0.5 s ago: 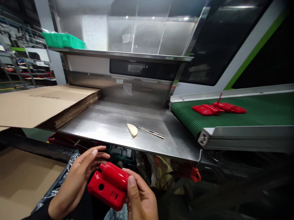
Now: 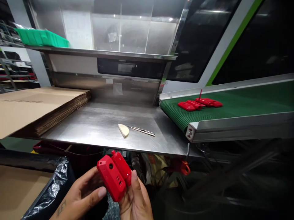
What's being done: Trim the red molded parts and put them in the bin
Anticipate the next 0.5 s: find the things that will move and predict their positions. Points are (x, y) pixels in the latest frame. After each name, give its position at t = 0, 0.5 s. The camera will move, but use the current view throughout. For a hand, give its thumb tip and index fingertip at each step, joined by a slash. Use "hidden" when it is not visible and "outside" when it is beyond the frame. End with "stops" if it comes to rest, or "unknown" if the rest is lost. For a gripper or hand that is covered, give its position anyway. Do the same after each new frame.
red molded plastic part: (115, 175) (109, 176)
left hand: (105, 185)/(107, 164) (100, 178)/(102, 163)
right hand: (134, 168)/(124, 165) (124, 170)/(116, 166)

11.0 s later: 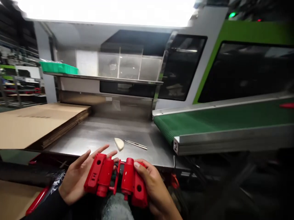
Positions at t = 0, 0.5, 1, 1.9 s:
red molded plastic part: (100, 175) (79, 188) (76, 199) (99, 198)
red molded plastic part: (134, 182) (117, 198) (115, 214) (130, 193)
red plastic sprue: (117, 177) (95, 199) (90, 211) (119, 192)
left hand: (90, 149)/(107, 145) (77, 177)/(88, 164) (76, 177)/(93, 175) (90, 167)/(108, 165)
right hand: (136, 161)/(131, 164) (125, 199)/(119, 179) (127, 205)/(118, 184) (129, 176)/(123, 173)

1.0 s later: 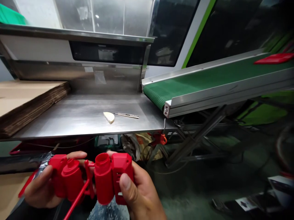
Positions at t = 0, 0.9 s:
red molded plastic part: (67, 177) (97, 168)
red molded plastic part: (113, 177) (126, 157)
red plastic sprue: (87, 182) (116, 158)
left hand: (54, 159)/(80, 152) (75, 144)/(98, 138)
right hand: (124, 174)/(111, 155) (124, 144)/(117, 142)

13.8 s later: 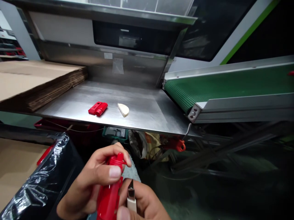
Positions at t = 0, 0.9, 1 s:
red molded plastic part: (110, 188) (96, 187) (94, 174)
left hand: (121, 166)/(129, 163) (101, 189)/(120, 157) (97, 168)/(109, 144)

